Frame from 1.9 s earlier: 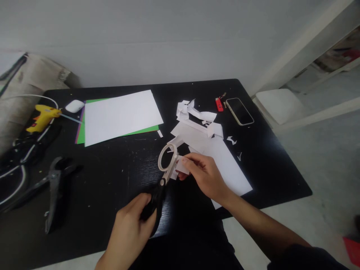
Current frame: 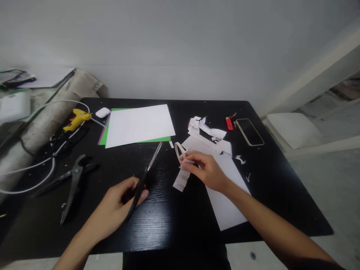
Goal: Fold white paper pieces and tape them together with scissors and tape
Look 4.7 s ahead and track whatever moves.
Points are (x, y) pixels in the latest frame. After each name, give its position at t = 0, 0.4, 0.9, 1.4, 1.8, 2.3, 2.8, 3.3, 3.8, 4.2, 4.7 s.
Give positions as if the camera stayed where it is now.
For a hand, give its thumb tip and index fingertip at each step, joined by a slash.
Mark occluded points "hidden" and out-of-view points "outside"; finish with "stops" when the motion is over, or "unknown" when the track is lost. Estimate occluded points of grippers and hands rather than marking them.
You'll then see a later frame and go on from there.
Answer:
black-handled scissors: (143, 176) (147, 165) (147, 165) (138, 167) stops
thin roll of white tape: (181, 154) (186, 153) (188, 151) (186, 149) (184, 149) (185, 152) (174, 173) (171, 165) (177, 162) (176, 165) (179, 169)
small folded white paper piece: (191, 164) (194, 159) (200, 158) (202, 158) (199, 158) (199, 158) (191, 175) (190, 161) (188, 160) (189, 159) (186, 163)
left hand: (147, 191)/(144, 193) (144, 175)/(136, 168) (144, 174)/(135, 167) (174, 163)/(168, 155) (182, 166)/(170, 158) (166, 157)/(169, 153) (169, 155)/(174, 159) (166, 152)/(160, 165) (177, 164)/(177, 156) (181, 169)/(179, 158) (185, 177)/(181, 162)
right hand: (182, 164)/(180, 166) (190, 160)/(187, 161) (198, 155)/(193, 157) (202, 154)/(199, 157) (199, 153)/(196, 156) (199, 154)/(197, 157) (189, 175)/(186, 178) (188, 161)/(187, 159) (188, 158)/(187, 157) (189, 158)/(193, 155) (189, 162)/(185, 161)

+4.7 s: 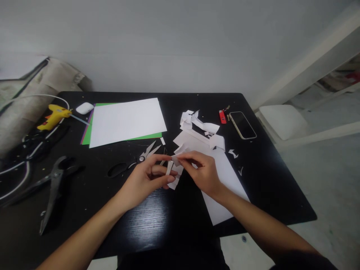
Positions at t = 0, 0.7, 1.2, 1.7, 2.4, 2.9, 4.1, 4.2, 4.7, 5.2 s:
small folded white paper piece: (177, 161) (175, 162) (175, 163) (173, 163) (173, 165) stops
left hand: (175, 176)/(172, 160) (175, 174)/(171, 164) (172, 170)/(169, 170) (168, 167)/(165, 169) (172, 168)/(169, 172) stops
right hand: (180, 160)/(176, 159) (176, 165)/(173, 166) (177, 167)/(174, 167) (176, 164)/(177, 161) (173, 166)/(173, 165) (171, 169)/(171, 168) (172, 168)/(170, 168) (172, 168)/(170, 168) (171, 170)/(171, 170) (174, 167)/(173, 170)

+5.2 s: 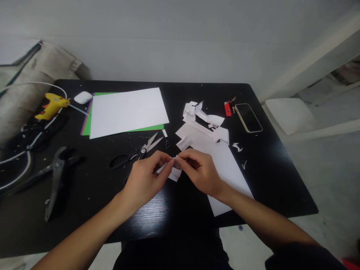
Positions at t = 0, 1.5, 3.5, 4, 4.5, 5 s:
black-handled scissors: (136, 157) (136, 157) (128, 161) (141, 207) (150, 198) (153, 194)
thin roll of white tape: hidden (169, 161) (161, 152) (162, 150) (163, 149) (165, 149)
left hand: (172, 162)/(171, 163) (170, 165)/(169, 163) (126, 176)/(118, 173) (132, 247)/(141, 230) (155, 214)/(149, 218) (156, 209)/(147, 211)
right hand: (176, 159)/(175, 163) (174, 162)/(177, 154) (177, 156)/(182, 151) stops

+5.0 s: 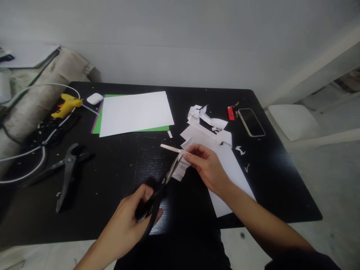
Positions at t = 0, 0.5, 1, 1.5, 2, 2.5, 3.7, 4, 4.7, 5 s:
black-handled scissors: (159, 191) (161, 191) (160, 187) (161, 188) (161, 188) (162, 184) (161, 183) (161, 183) (159, 186) (156, 187)
left hand: (160, 206)/(152, 207) (161, 204)/(152, 207) (159, 203)/(151, 205) (160, 202)/(152, 203) (162, 203)/(153, 203) (158, 198)/(154, 196) (157, 196)/(151, 199) (157, 195)/(151, 198) (158, 198)/(148, 202) (157, 197)/(146, 204)

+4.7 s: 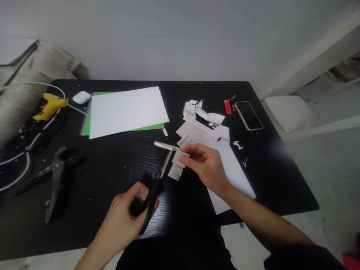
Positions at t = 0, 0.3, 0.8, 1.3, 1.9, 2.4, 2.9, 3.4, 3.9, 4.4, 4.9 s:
black-handled scissors: (155, 187) (152, 189) (149, 189) (141, 182) (131, 172) (129, 155) (132, 155) (129, 154) stops
thin roll of white tape: (166, 146) (167, 144) (165, 145) (160, 150) (170, 146) (174, 137) (174, 135) (173, 135) (169, 136) (170, 137) (162, 137)
small folded white paper piece: (181, 157) (180, 157) (176, 164) (174, 166) (179, 160) (188, 148) (188, 146) (188, 148) (185, 146) (182, 147) (184, 150)
left hand: (154, 200)/(145, 205) (153, 200)/(143, 207) (151, 202)/(139, 209) unknown
right hand: (178, 158)/(181, 151) (178, 157)/(181, 150) (175, 163)/(171, 144) (173, 167)/(169, 146) (177, 159)/(174, 143) (187, 148)/(188, 136) (189, 146)/(190, 138) (187, 148)/(187, 139) (186, 148)/(186, 140) (183, 156)/(178, 142) (184, 150)/(188, 141)

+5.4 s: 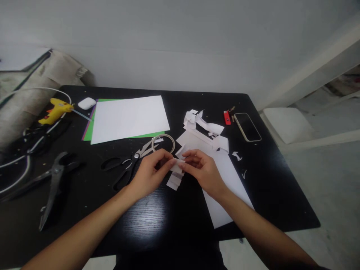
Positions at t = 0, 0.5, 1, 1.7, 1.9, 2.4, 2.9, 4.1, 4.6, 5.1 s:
right hand: (178, 164)/(182, 157) (178, 163)/(182, 159) (181, 159)/(182, 163) (177, 165)/(179, 165) (179, 162)/(181, 166) (181, 161)/(181, 165) (179, 163)/(180, 165) (182, 160)/(181, 162) (184, 157)/(185, 160) (184, 158)/(184, 161)

